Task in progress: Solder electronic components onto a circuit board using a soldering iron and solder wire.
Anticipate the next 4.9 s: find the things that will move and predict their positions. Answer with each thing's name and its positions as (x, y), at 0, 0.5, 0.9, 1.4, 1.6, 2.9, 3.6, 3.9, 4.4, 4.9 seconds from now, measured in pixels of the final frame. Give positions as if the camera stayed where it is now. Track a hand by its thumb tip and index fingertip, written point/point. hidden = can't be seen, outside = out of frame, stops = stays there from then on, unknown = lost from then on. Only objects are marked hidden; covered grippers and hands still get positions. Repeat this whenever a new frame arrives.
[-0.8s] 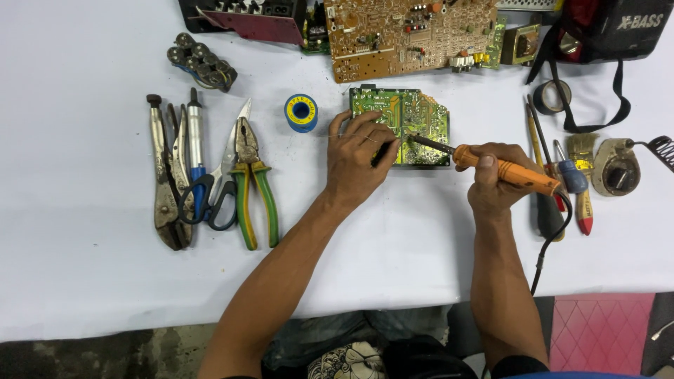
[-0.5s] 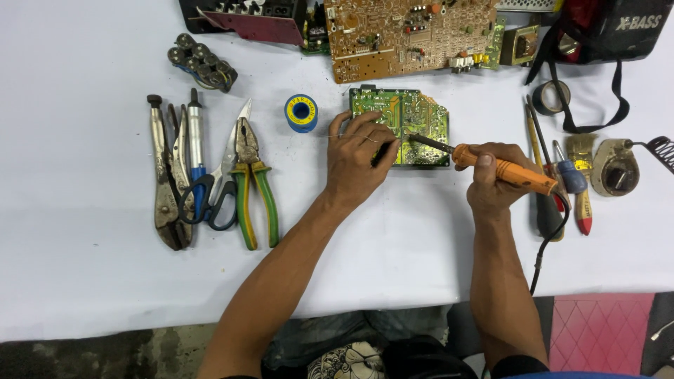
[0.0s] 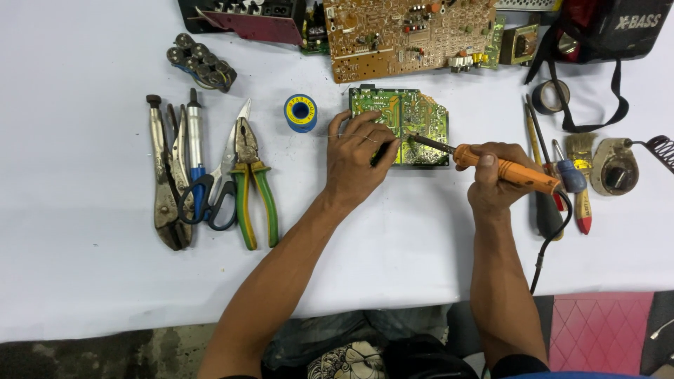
orange-handled soldering iron: (487, 164) (490, 165) (488, 165) (490, 166) (493, 165) (489, 165) (473, 181) (496, 167) (486, 127) (471, 125)
right hand: (487, 152)/(475, 154) (490, 154)/(481, 155) (489, 152)/(480, 154) (490, 152)/(480, 152) (493, 154)/(481, 155) (489, 152)/(479, 154) (464, 169)/(462, 172) (488, 155)/(476, 153) (473, 131)/(478, 110) (448, 134)/(458, 114)

